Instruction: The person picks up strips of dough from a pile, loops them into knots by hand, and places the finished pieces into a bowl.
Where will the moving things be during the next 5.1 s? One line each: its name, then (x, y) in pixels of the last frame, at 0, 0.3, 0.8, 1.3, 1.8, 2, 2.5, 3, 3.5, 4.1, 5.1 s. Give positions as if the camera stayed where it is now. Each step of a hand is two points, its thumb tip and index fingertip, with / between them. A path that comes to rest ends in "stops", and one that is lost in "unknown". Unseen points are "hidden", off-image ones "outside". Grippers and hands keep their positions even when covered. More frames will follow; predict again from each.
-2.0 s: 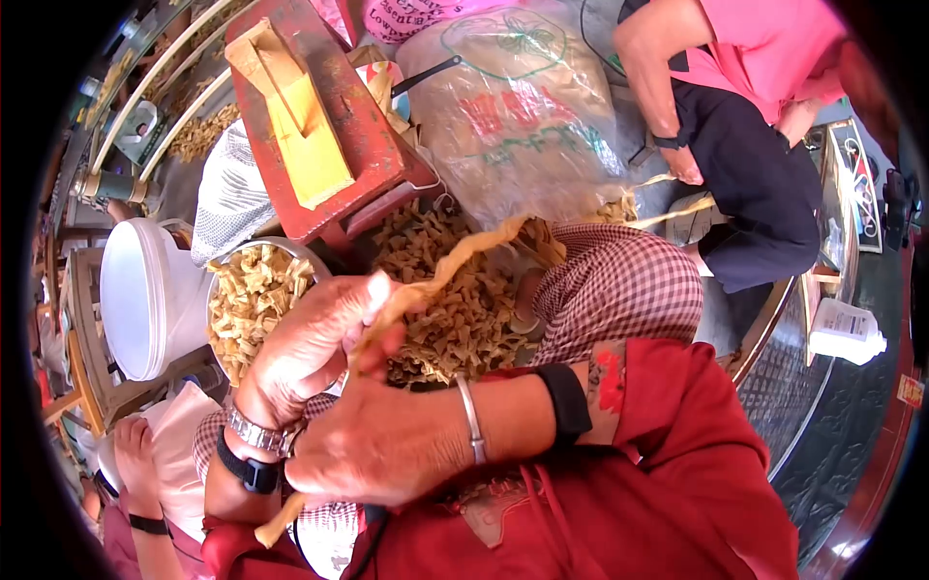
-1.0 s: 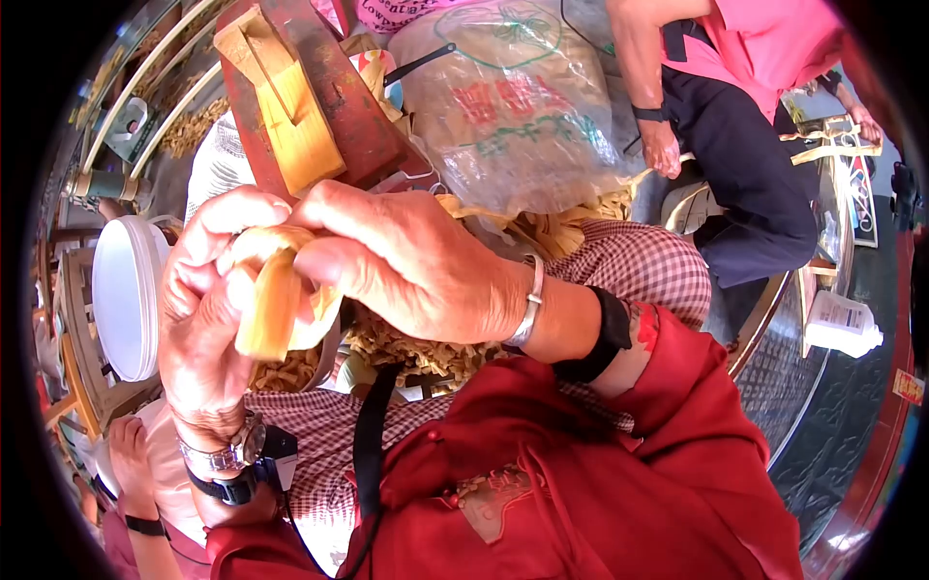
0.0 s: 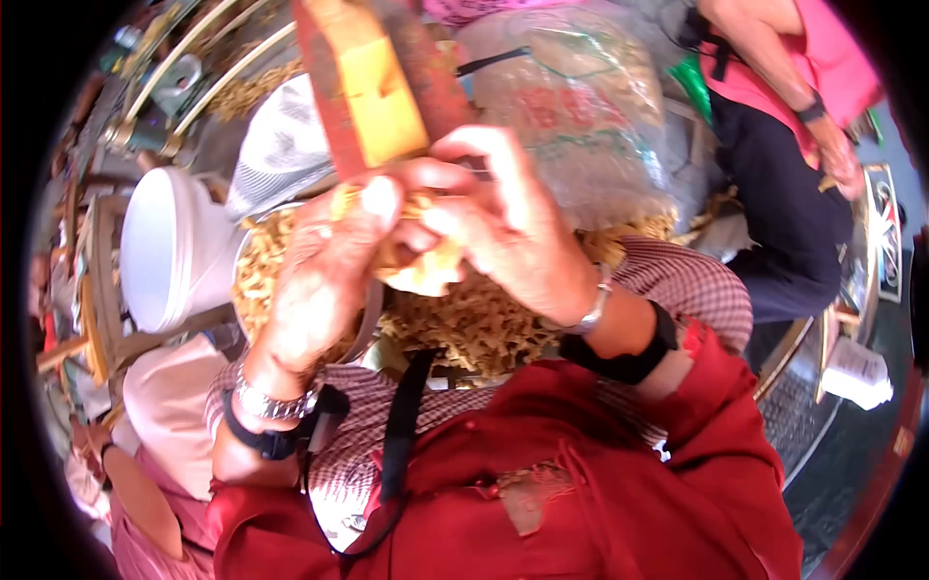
long pale yellow dough strip: (411, 246) (387, 249) (385, 220) (362, 202) (372, 35) (407, 74) (327, 371) (397, 249) (391, 293) (422, 304) (432, 250)
left hand: (390, 174)/(453, 185) (341, 175)/(431, 204) (323, 167)/(396, 194) (315, 173)/(320, 167) (294, 38)/(306, 45) (332, 57)/(338, 71) (402, 234)/(403, 285) (418, 267)/(431, 265) (384, 272)/(370, 239) (429, 260)/(443, 226) (325, 172)/(413, 222)
right hand: (433, 205)/(439, 154) (487, 185)/(488, 188) (429, 245)/(426, 242) (438, 220)/(456, 239) (436, 19)/(473, 57) (435, 72)/(465, 97) (340, 398)/(355, 370) (417, 233)/(418, 224) (403, 260)/(421, 267) (438, 264)/(429, 226) (492, 275)/(502, 292)

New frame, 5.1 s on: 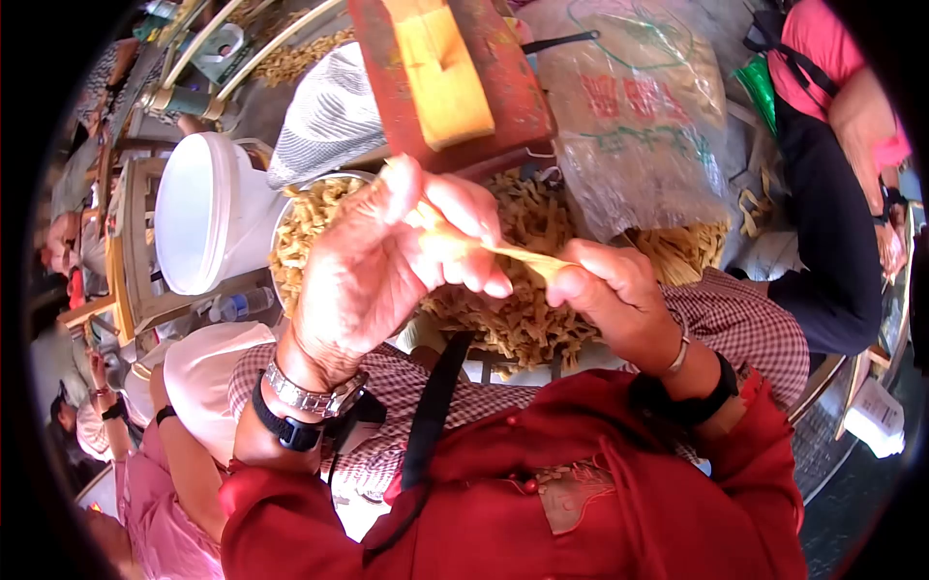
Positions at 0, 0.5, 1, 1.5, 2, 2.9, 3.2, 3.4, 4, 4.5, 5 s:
long pale yellow dough strip: (493, 249) (485, 266) (491, 203) (468, 200) (480, 192) outside (485, 31) (468, 46) (410, 386) (458, 180) (447, 462)
left hand: (374, 151)/(477, 219) (450, 178)/(484, 212) (387, 133)/(486, 178) (376, 151)/(394, 149) (446, 172)/(425, 157) outside (374, 22)/(378, 29) (402, 97)/(402, 115) (519, 218)/(526, 244) (428, 213)/(431, 178) (445, 465)/(450, 434)
right hand: (555, 282)/(561, 299) (538, 265)/(547, 263) (561, 213)/(560, 207) (568, 240)/(574, 230) (530, 221)/(512, 205) outside (530, 26)/(517, 18) (512, 58)/(506, 54) (447, 366)/(434, 360) (479, 151)/(476, 180) (481, 423)/(478, 373)

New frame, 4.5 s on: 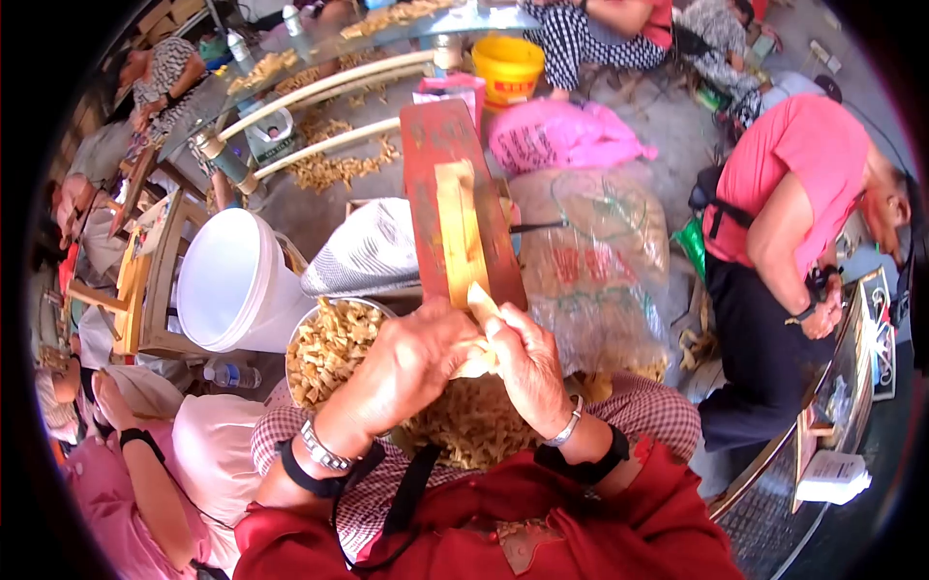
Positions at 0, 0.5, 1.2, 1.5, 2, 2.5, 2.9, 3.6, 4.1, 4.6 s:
long pale yellow dough strip: (479, 336) (461, 468) (486, 477) (479, 465) (491, 419) (466, 344) (478, 217) (470, 420) (476, 400) (459, 452)
left hand: (466, 350)/(471, 335) (469, 453)/(472, 439) (474, 453)/(508, 449) (433, 444)/(491, 457) (470, 403)/(475, 413) (415, 319)/(426, 322) (441, 204)/(446, 209) (472, 389)/(486, 408) (454, 405)/(460, 398) (459, 446)/(470, 418)
right hand: (490, 323)/(484, 336) (484, 439)/(478, 426) (503, 442)/(496, 420) (528, 446)/(535, 444) (515, 414)/(514, 408) (514, 352)/(519, 361) (516, 219)/(526, 229) (430, 479)/(439, 468) (490, 388)/(486, 394) (480, 444)/(480, 417)

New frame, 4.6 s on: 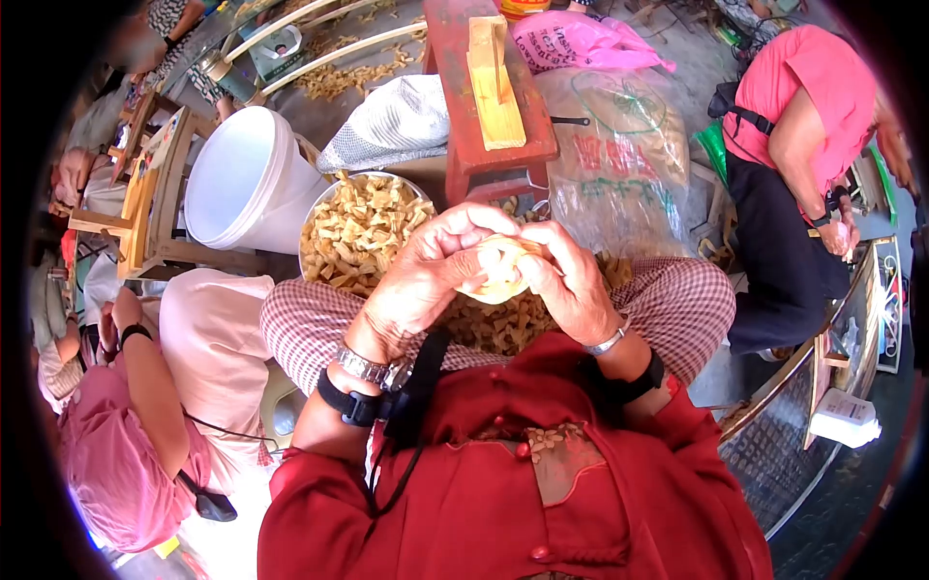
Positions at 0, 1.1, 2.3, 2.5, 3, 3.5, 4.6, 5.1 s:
long pale yellow dough strip: (498, 270) (524, 280) (510, 59) (530, 96) (470, 294) (496, 260) (474, 306) (473, 311)
left hand: (501, 252)/(512, 223) (448, 228)/(502, 248) (472, 47)/(475, 51) (467, 71)/(467, 81) (492, 226)/(505, 252) (469, 234)/(473, 250) (464, 304)/(458, 295) (458, 306)/(473, 273)
right hand: (522, 260)/(519, 236) (589, 285)/(594, 283) (552, 66)/(564, 75) (550, 106)/(555, 105) (473, 302)/(476, 293) (512, 278)/(491, 279) (480, 289)/(476, 299) (490, 305)/(485, 292)

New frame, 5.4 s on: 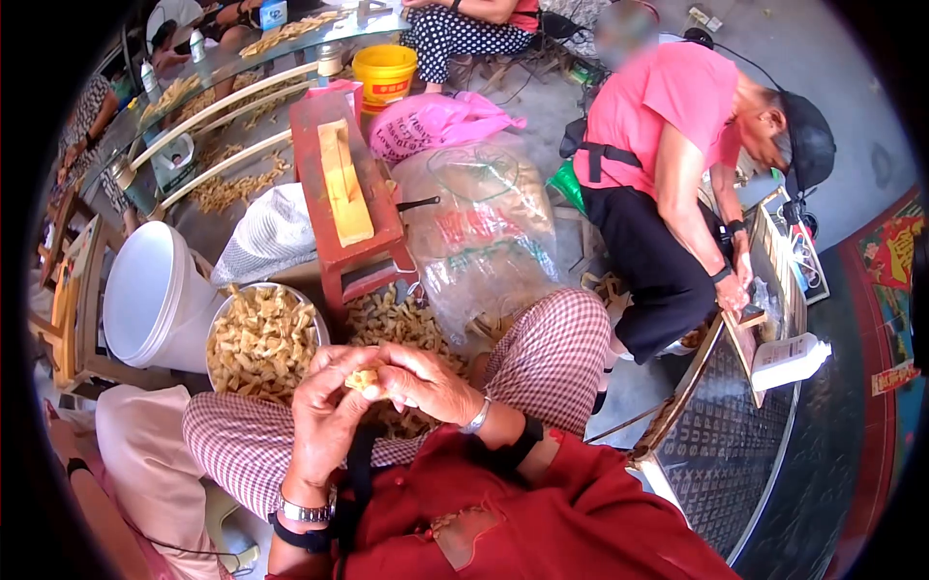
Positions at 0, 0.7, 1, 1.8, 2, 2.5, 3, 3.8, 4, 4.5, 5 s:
long pale yellow dough strip: (363, 380) (386, 401) (399, 365) (387, 386) (386, 396) (371, 402) (389, 420) (365, 356) (362, 361) (373, 384) (364, 351)
left hand: (377, 386)/(375, 355) (351, 369)/(388, 381) (337, 333)/(379, 329) (373, 374)/(378, 368) (346, 378)/(348, 372) (266, 379)/(295, 328) (370, 382)/(402, 412) (364, 356)/(380, 339) (351, 343)/(374, 341) (366, 340)/(376, 330) (373, 352)/(374, 339)
right hand: (380, 371)/(369, 373) (423, 402)/(432, 390) (442, 383)/(449, 379) (405, 397)/(406, 396) (408, 401)/(426, 409) (432, 399)/(440, 393) (396, 430)/(396, 418) (385, 365)/(382, 357) (382, 370)/(385, 357) (377, 397)/(370, 391) (378, 357)/(376, 349)

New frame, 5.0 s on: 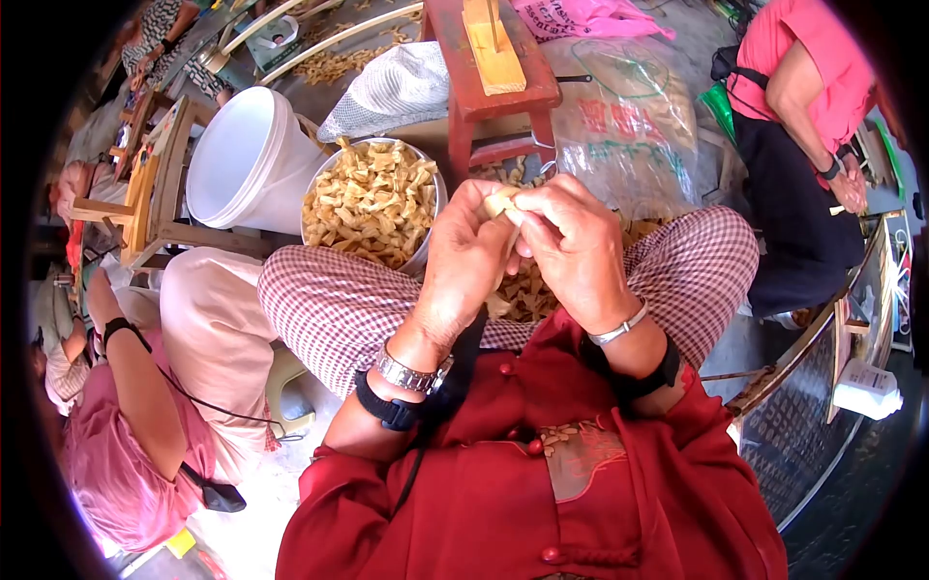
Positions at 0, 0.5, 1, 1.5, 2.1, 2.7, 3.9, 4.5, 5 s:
long pale yellow dough strip: (504, 204) (513, 209) (534, 220) (526, 208) (552, 240) (569, 233) (523, 54) (499, 21) (505, 24)
left hand: (513, 209)/(518, 195) (517, 223)/(523, 204) (528, 231)/(529, 213) (522, 222)/(524, 200) (538, 264)/(557, 218) (527, 241)/(526, 208) (497, 45)/(496, 46) (482, 15)/(478, 17) (502, 19)/(495, 18)
right hand: (521, 215)/(522, 204) (529, 219)/(538, 199) (539, 221)/(543, 208) (547, 220)/(538, 203) (585, 194)/(565, 212) (527, 237)/(514, 240) (560, 36)/(554, 43) (519, 11)/(521, 16) (521, 18)/(526, 39)

